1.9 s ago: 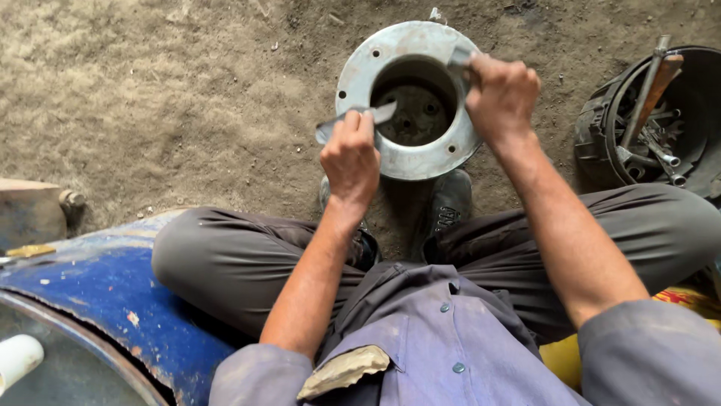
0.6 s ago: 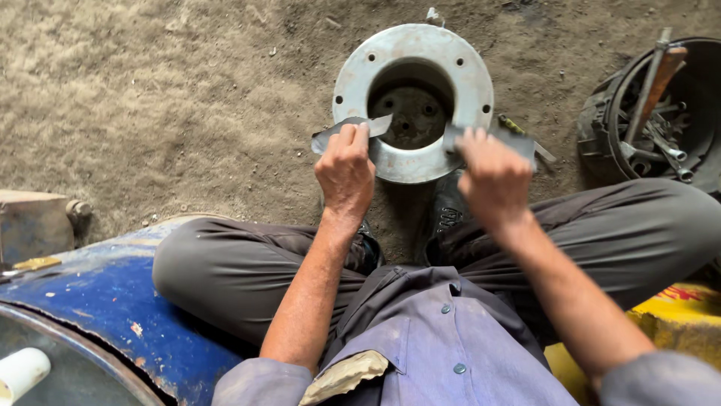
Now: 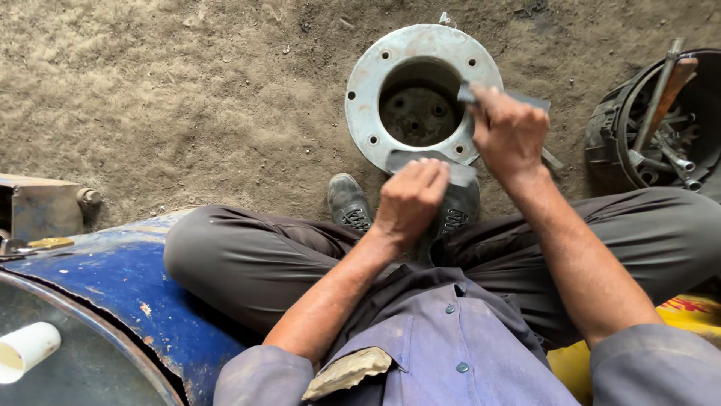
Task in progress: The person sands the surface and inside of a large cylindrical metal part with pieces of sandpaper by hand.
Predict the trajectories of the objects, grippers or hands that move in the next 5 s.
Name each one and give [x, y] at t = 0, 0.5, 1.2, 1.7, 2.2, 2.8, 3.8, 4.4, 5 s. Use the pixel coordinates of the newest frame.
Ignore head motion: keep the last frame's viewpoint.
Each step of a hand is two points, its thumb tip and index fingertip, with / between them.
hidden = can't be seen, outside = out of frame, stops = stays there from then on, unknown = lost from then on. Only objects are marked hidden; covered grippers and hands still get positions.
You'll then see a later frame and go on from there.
gray sandpaper strip with tapered end: [430, 166] [377, 139] [377, 138] [379, 137] [378, 136] [377, 139] stops
gray rectangular sandpaper strip: [504, 99] [486, 127] [482, 152] [507, 119] [491, 141] [482, 164] [485, 148] [495, 155] [487, 168]
left hand: [432, 175]/[434, 166] [380, 149]/[387, 147] [383, 151]/[388, 143] [385, 150]/[389, 146] stops
right hand: [476, 103]/[472, 96] [463, 141]/[455, 135] [456, 150]/[454, 151] [467, 139]/[467, 143] [462, 150]/[459, 152] [456, 177]/[447, 160] [458, 164]/[450, 153] [466, 159]/[463, 158] [467, 169]/[458, 166]

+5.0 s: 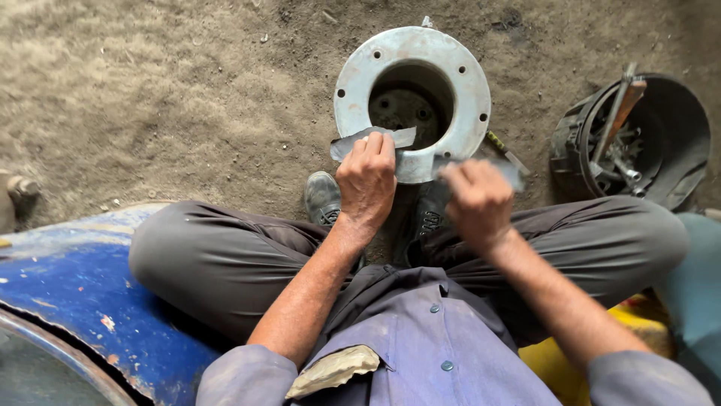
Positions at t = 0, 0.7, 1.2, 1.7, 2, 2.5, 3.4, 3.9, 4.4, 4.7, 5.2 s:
gray sandpaper strip with tapered end: [372, 139] [415, 162] [407, 167] [347, 118] [348, 97] [433, 35] [447, 42] [452, 44] [368, 50] [392, 46] [359, 48]
gray rectangular sandpaper strip: [479, 170] [516, 111] [501, 113] [484, 98] [481, 122] [492, 96] [497, 95] [496, 100] [484, 92] stops
left hand: [379, 150]/[383, 148] [417, 175]/[421, 169] [407, 182]/[408, 178] [353, 129]/[358, 126] [352, 108]/[362, 98] [432, 50]/[443, 45] [432, 50]/[441, 49] [445, 54]/[453, 56] [370, 52]/[377, 53] [403, 49]/[406, 44] [368, 46]/[371, 51]
right hand: [459, 171]/[450, 167] [483, 119]/[485, 123] [474, 120]/[469, 116] [462, 101]/[453, 97] [467, 119]/[451, 108] [468, 110]/[456, 87] [467, 107]/[457, 87] [464, 103]/[457, 84] [458, 107]/[450, 84] stops

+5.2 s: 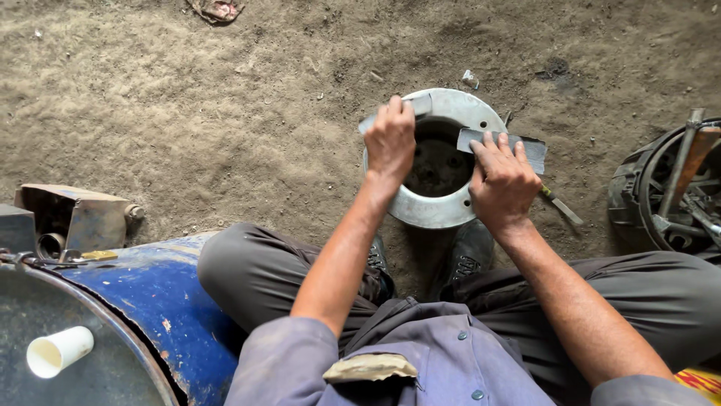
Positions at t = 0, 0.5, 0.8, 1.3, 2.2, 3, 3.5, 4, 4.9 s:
gray sandpaper strip with tapered end: [397, 113] [407, 107] [390, 151] [392, 146] [425, 110] [393, 116] [378, 173] [387, 138] [416, 208]
gray rectangular sandpaper strip: [502, 148] [501, 146] [484, 120] [498, 161] [517, 158] [487, 128] [480, 112] [487, 134] [487, 120]
left hand: [404, 112]/[407, 115] [418, 104]/[424, 104] [396, 155]/[402, 151] [396, 160]/[403, 143] [428, 118]/[439, 112] [388, 123]/[395, 124] [381, 184]/[389, 178] [390, 141]/[396, 143] [417, 219]/[424, 210]
right hand: [480, 155]/[475, 141] [481, 155]/[476, 140] [471, 137]/[458, 116] [486, 170]/[473, 150] [500, 169]/[494, 146] [472, 140]/[463, 128] [471, 120]/[458, 109] [473, 142]/[462, 132] [469, 130]/[464, 123]

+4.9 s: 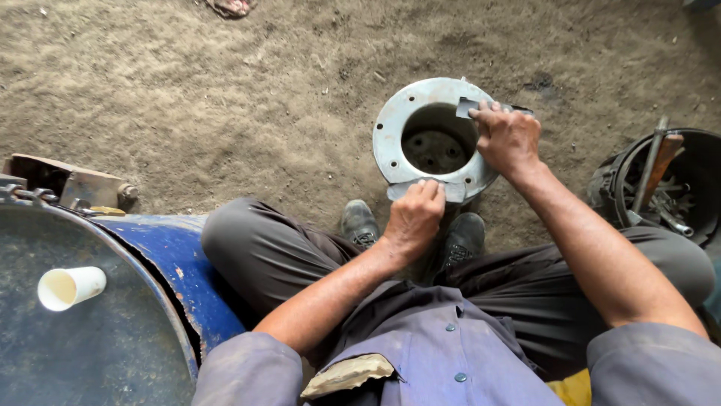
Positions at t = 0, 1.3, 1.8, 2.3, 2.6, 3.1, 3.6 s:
gray sandpaper strip with tapered end: [426, 189] [365, 127] [373, 117] [382, 146] [401, 181] [386, 149] [416, 176]
gray rectangular sandpaper strip: [493, 111] [514, 99] [501, 116] [443, 190] [490, 139] [453, 186] [485, 157]
left hand: [426, 201]/[433, 192] [367, 134]/[381, 139] [372, 127]/[374, 122] [386, 150]/[391, 140] [407, 184]/[408, 176] [388, 152]/[393, 148] [414, 188]/[422, 180]
right hand: [476, 119]/[472, 113] [513, 107]/[511, 99] [505, 126]/[505, 116] [438, 194]/[428, 186] [478, 146]/[471, 133] [456, 190]/[448, 179] [474, 157]/[468, 154]

